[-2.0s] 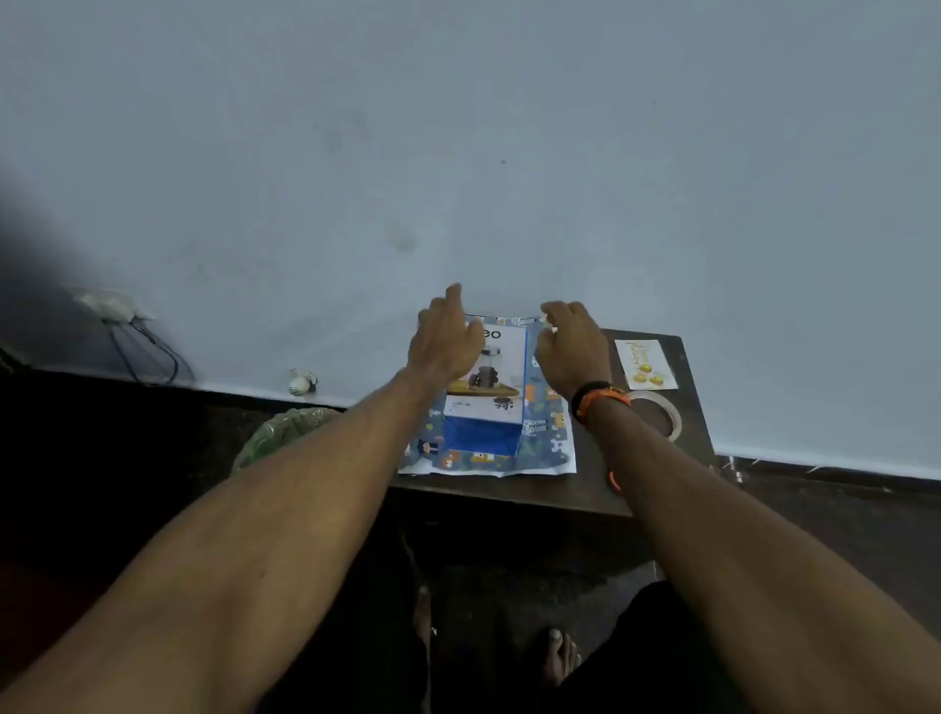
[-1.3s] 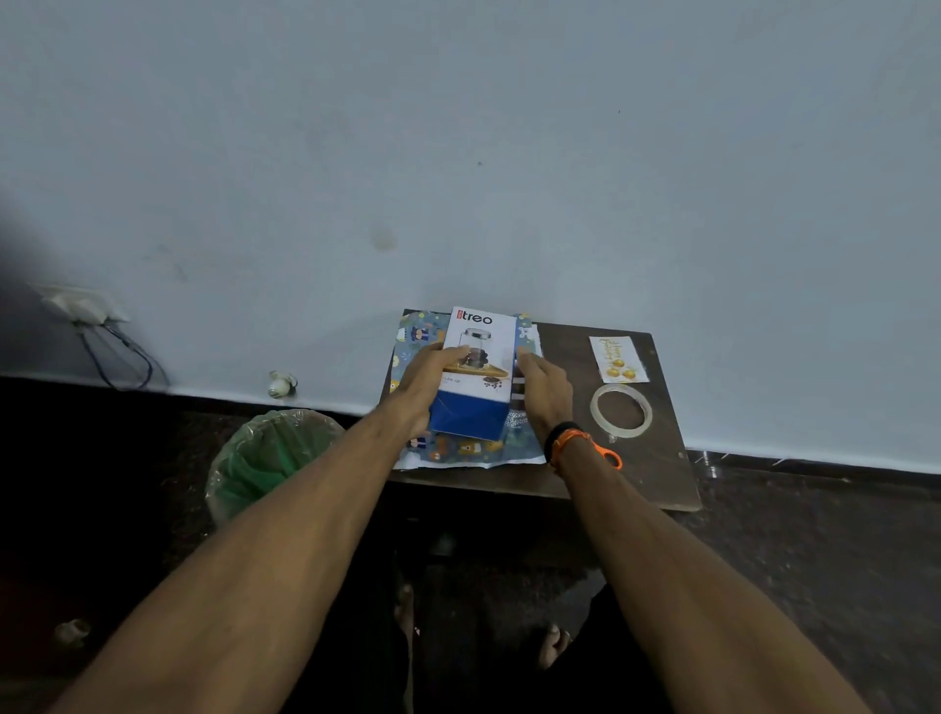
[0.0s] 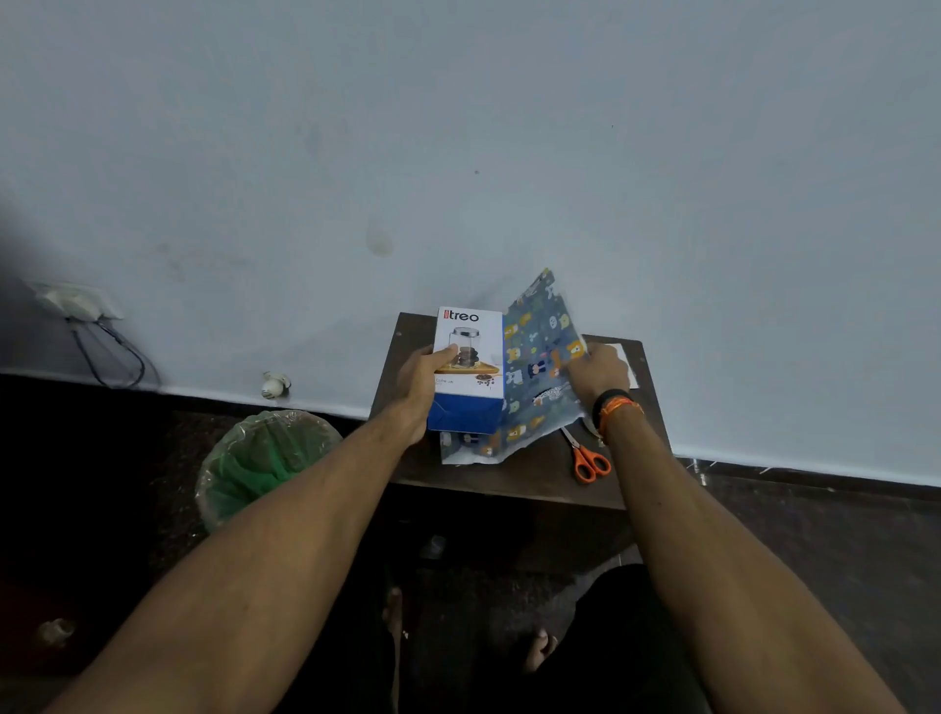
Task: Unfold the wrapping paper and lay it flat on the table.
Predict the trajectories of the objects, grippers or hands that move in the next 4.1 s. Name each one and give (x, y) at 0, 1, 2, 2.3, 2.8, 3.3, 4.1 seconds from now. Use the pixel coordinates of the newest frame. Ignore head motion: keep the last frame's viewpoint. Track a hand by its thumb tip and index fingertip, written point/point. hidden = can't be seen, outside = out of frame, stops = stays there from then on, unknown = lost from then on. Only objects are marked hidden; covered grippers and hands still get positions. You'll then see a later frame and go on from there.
blue and white Treo box: (468, 371) (473, 383) (463, 470) stops
blue patterned wrapping paper with white back: (529, 368) (623, 303) (516, 368) (511, 370) (507, 363) (506, 359) (493, 335)
left hand: (455, 350)/(457, 351) (453, 355)/(451, 365) (589, 335)/(559, 352) (593, 344)/(562, 349) (589, 377)/(567, 361) (567, 348)/(554, 346) (337, 320)/(354, 320)
right hand: (562, 357)/(571, 367) (718, 308)/(708, 313) (598, 315)/(566, 341) (584, 318)/(564, 349) (574, 339)/(559, 352) (566, 380)/(549, 355) (647, 375)/(638, 387)

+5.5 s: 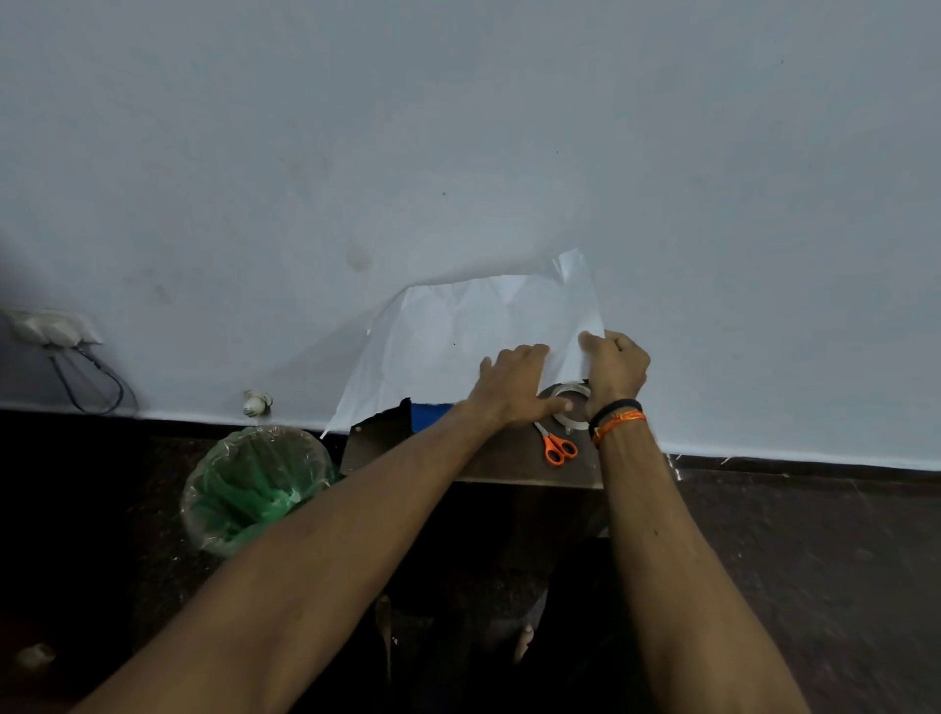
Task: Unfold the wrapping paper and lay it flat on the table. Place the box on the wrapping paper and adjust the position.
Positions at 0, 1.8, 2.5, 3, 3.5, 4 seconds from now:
blue and white Treo box: (429, 415) (460, 381) (592, 317) (617, 257) (572, 287) (452, 323)
blue patterned wrapping paper with white back: (463, 339) (406, 346) (421, 376) (463, 396) (477, 393) (478, 404)
left hand: (573, 400)/(545, 350) (475, 302)/(483, 321) (503, 352)/(512, 359) (577, 383)/(574, 360) (547, 413)/(543, 378) (396, 396)/(397, 383)
right hand: (587, 345)/(592, 350) (434, 398)/(509, 384) (585, 322)/(631, 356) (612, 293)/(667, 308) (572, 309)/(624, 326) (469, 346)/(530, 344)

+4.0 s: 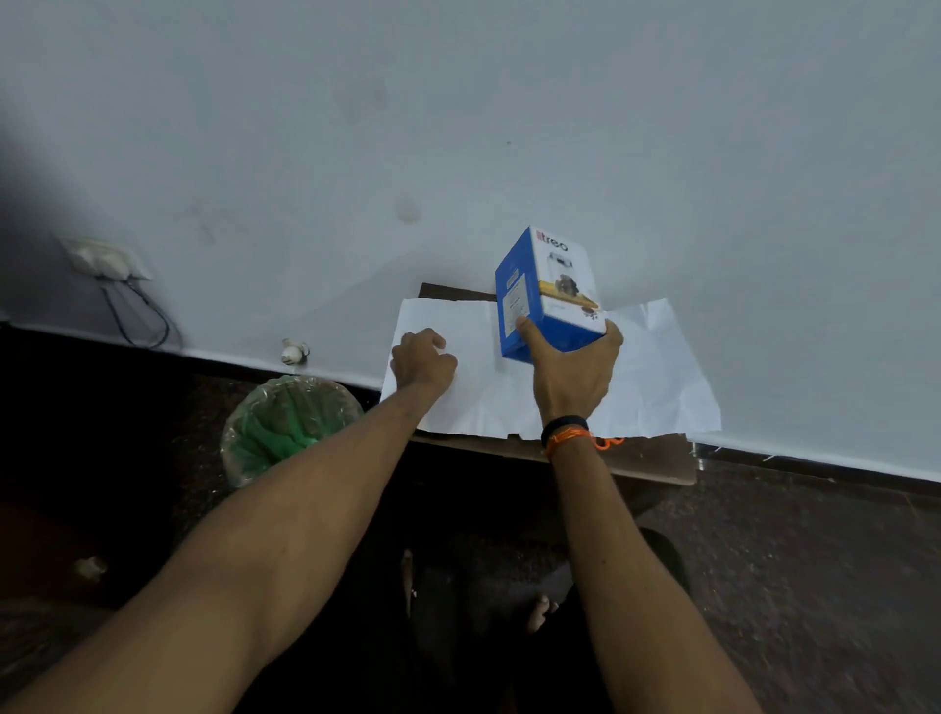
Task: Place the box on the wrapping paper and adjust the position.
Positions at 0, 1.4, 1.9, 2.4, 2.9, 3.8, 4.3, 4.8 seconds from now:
blue and white Treo box: (547, 294) (520, 342) (521, 342) (521, 335) (522, 315) (502, 328) (504, 330) (506, 321)
blue patterned wrapping paper with white back: (529, 380) (579, 364) stops
left hand: (439, 361)/(440, 347) (499, 314)/(493, 335) (482, 321)/(497, 336) (499, 319)/(489, 331) (494, 307)/(486, 314) (477, 312)/(483, 317) (486, 324)/(487, 322) (480, 328)/(481, 310)
right hand: (526, 316)/(592, 319) (533, 339)/(571, 360) (510, 324)/(556, 337) (528, 320)/(557, 336) (543, 302)/(542, 315) (536, 339)/(523, 344) (527, 345)/(531, 333) (529, 354)/(538, 326)

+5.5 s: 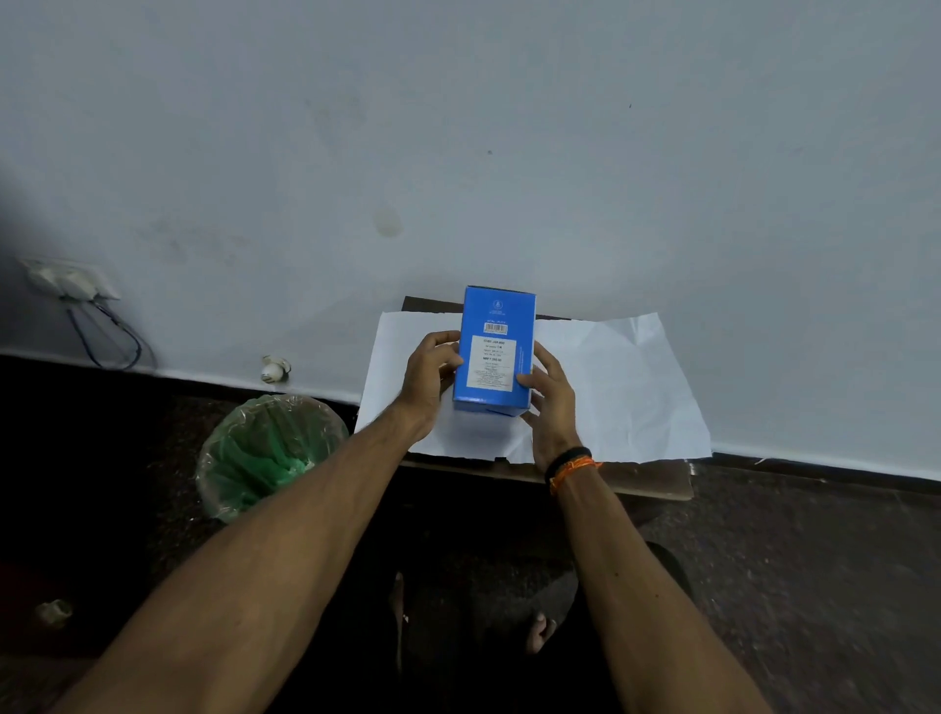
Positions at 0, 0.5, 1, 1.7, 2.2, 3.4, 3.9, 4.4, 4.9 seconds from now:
blue patterned wrapping paper with white back: (576, 387) (576, 387) (561, 386) (555, 391) (566, 387) (586, 391) (570, 386) stops
left hand: (465, 355)/(465, 346) (470, 347)/(475, 354) (417, 375)/(412, 367) (378, 355)/(370, 345) (380, 366)/(379, 352) (385, 372)/(382, 347) (387, 360)/(395, 326) (444, 336)/(453, 305) (477, 345)/(473, 303)
right hand: (517, 373)/(529, 351) (521, 356)/(531, 354) (459, 366)/(515, 337) (451, 374)/(509, 333) (485, 344)/(531, 332) (505, 356)/(544, 347) (461, 390)/(508, 352) (462, 375)/(507, 350) (464, 377)/(502, 347)

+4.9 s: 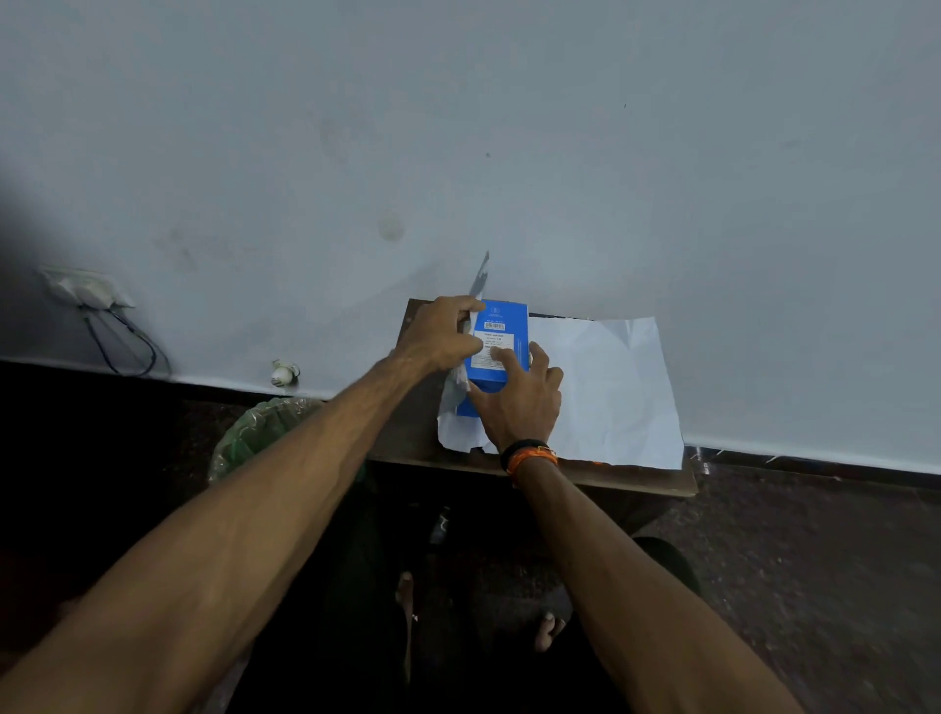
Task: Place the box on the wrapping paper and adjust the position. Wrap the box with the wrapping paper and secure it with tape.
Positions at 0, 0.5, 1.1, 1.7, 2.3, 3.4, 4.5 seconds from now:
blue and white Treo box: (497, 353) (499, 356) (499, 353) (513, 346) (514, 357) (514, 362) hidden
blue patterned wrapping paper with white back: (566, 383) (566, 385) (563, 384) (565, 382) (564, 384) (547, 367) (489, 354)
left hand: (478, 344)/(473, 303) (460, 345)/(456, 332) (449, 366)/(450, 383) (490, 346)/(480, 310) (498, 351)/(503, 330) (516, 351)/(506, 331) (468, 320)/(464, 322)
right hand: (465, 376)/(503, 346) (472, 381)/(502, 348) (476, 386)/(500, 352) (473, 396)/(499, 356) (502, 410)/(524, 358) (595, 314)/(607, 332) (499, 342)/(493, 320)

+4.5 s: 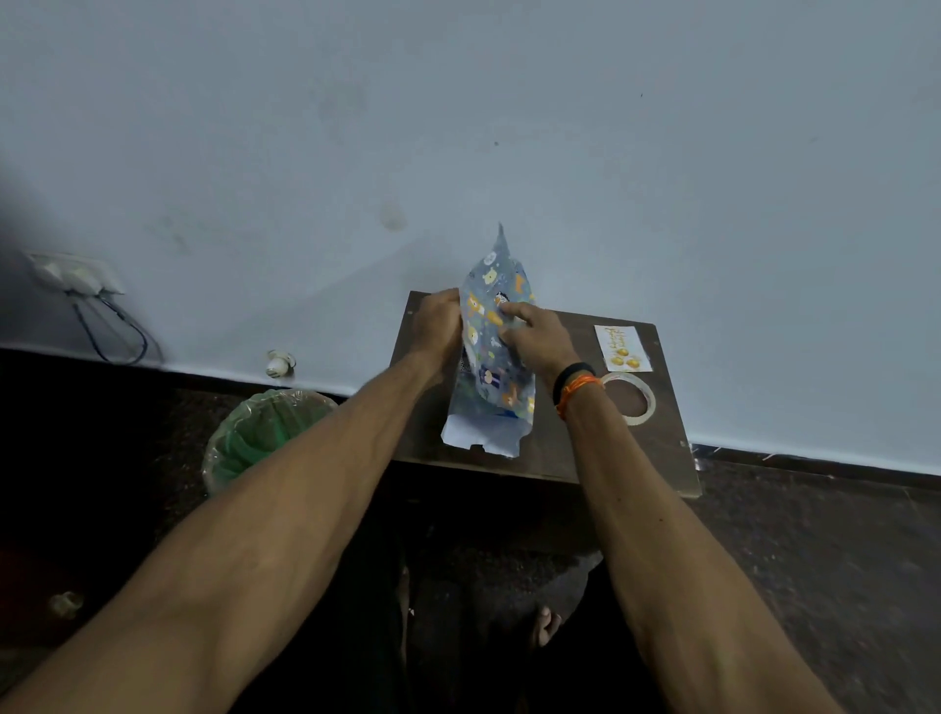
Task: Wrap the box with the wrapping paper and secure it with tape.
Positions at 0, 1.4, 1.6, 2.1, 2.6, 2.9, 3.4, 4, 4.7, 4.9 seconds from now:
blue patterned wrapping paper with white back: (494, 350) (486, 345) (487, 349) (485, 351) (482, 353) (479, 358) (481, 359) (481, 359) (478, 366) (481, 374)
left hand: (473, 315)/(469, 317) (481, 294)/(463, 299) (473, 292)/(448, 296) (465, 289)/(438, 302) (469, 335)/(470, 344) (447, 387)/(467, 367) (467, 322)/(464, 331) (479, 319)/(478, 330) (493, 295)/(468, 290) (487, 290)/(473, 288)
right hand: (504, 339)/(498, 316) (456, 341)/(483, 306) (456, 343)/(485, 311) (449, 341)/(486, 311) (459, 338)/(485, 314) (473, 337)/(485, 313) (465, 337)/(485, 316) (451, 332)/(540, 304) (461, 343)/(546, 325) (451, 350)/(534, 320)

